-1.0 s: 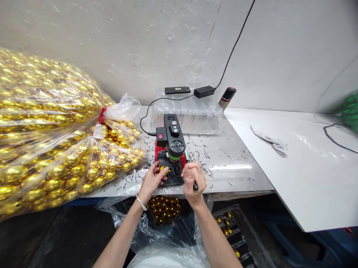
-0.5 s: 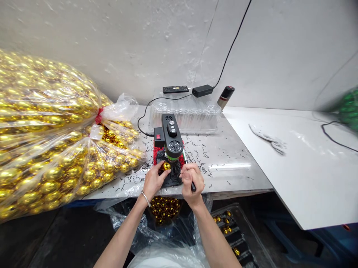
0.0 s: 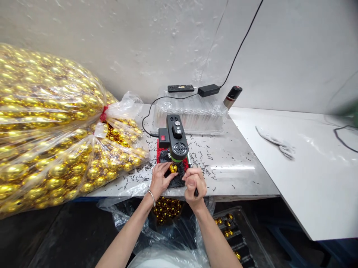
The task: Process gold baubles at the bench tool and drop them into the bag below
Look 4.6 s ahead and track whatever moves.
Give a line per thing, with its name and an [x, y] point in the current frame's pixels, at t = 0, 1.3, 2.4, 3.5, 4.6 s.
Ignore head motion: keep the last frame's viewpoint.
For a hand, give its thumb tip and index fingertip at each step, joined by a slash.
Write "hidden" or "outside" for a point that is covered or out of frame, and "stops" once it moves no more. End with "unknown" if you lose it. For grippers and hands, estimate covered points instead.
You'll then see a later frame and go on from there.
black-handled drill press lever: [195, 191] [199, 187] [197, 188] [197, 188] [202, 184]
left hand: [176, 172]/[173, 164] [148, 175]/[152, 169] [135, 149]/[136, 149] [174, 171]/[172, 163] [174, 172]/[171, 164]
right hand: [190, 179]/[185, 186] [192, 172]/[188, 185] [192, 174]/[186, 184] [191, 175]/[186, 185] [195, 170]/[189, 180]

